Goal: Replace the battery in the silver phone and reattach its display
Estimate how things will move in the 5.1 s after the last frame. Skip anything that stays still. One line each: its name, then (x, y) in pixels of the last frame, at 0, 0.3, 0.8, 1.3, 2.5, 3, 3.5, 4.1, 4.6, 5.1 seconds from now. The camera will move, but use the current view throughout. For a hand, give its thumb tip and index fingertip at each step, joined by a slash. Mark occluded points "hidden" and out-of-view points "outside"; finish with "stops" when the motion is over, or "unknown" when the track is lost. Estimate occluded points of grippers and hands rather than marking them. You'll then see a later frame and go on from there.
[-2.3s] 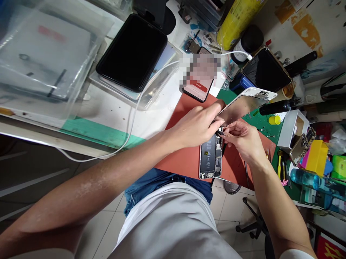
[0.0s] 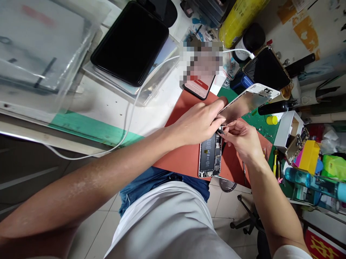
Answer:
white phone display with metal backplate: (247, 102) (245, 102) (240, 98) (238, 97) (225, 103) (225, 104) (227, 103) (235, 98) (239, 102) (240, 101)
left hand: (218, 116)/(220, 118) (219, 117)/(220, 118) (220, 116)/(214, 114) (219, 114)/(214, 113) (228, 117)/(228, 103) (227, 118)/(227, 102) (227, 118)/(227, 105) (224, 118)/(222, 110) (222, 118)/(212, 117) (221, 117)/(214, 116)
right hand: (218, 133)/(226, 130) (217, 133)/(227, 130) (220, 133)/(225, 133) (222, 151)/(216, 147) (231, 142)/(227, 140) (230, 142)/(227, 140) (231, 145)/(224, 139) (226, 135)/(228, 138) (220, 132)/(226, 134) (220, 132)/(224, 134)

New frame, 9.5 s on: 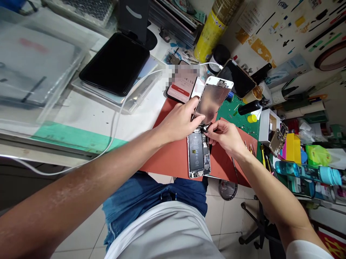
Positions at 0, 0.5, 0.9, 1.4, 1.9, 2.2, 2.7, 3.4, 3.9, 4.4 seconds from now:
white phone display with metal backplate: (212, 101) (214, 100) (214, 101) (212, 102) (213, 102) (213, 102) (218, 106) stops
left hand: (201, 117)/(192, 114) (200, 117)/(192, 113) (200, 117)/(194, 115) (201, 118)/(196, 115) (202, 118)/(194, 115) (202, 118)/(195, 116) (202, 121)/(198, 121) (202, 120)/(200, 121) (202, 119)/(201, 119) (201, 119)/(203, 118)

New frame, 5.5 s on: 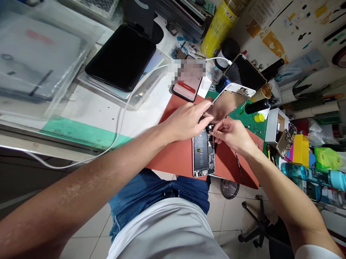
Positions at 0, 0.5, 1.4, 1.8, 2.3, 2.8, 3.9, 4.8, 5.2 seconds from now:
white phone display with metal backplate: (227, 102) (226, 103) (227, 103) (227, 103) (226, 103) (224, 103) (229, 108) (232, 113) (231, 112)
left hand: (208, 116)/(208, 116) (208, 116)/(208, 116) (208, 117)/(207, 117) (208, 117)/(207, 116) (207, 117)/(208, 116) (208, 117)/(205, 117) (208, 120)/(210, 116) (210, 122)/(214, 116) (209, 121)/(215, 110)
right hand: (207, 133)/(215, 133) (207, 133)/(216, 134) (208, 133)/(216, 134) (207, 133)/(216, 134) (207, 134)/(216, 135) (210, 134)/(216, 135) (209, 132)/(215, 134) (208, 133)/(215, 134) (212, 129)/(214, 133)

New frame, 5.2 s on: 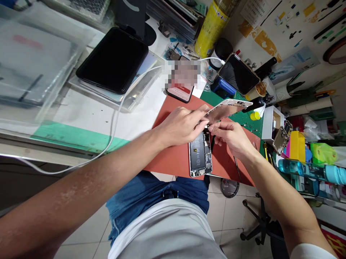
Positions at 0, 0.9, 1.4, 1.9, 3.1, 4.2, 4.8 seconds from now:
right hand: (208, 128)/(210, 132) (206, 131)/(213, 128) (205, 132)/(213, 127) (207, 133)/(211, 129) (202, 134)/(212, 132) (202, 132)/(206, 125) (202, 132)/(202, 124)

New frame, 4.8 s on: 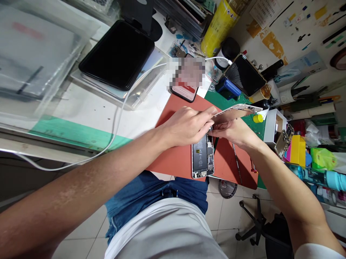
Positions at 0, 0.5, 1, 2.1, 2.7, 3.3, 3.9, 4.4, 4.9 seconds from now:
right hand: (206, 133)/(206, 124) (210, 132)/(213, 127) (212, 133)/(213, 134) (209, 134)/(216, 127) (209, 133)/(218, 130) (208, 133)/(214, 134) (209, 133)/(217, 137) (210, 134)/(215, 137) (208, 134)/(213, 135)

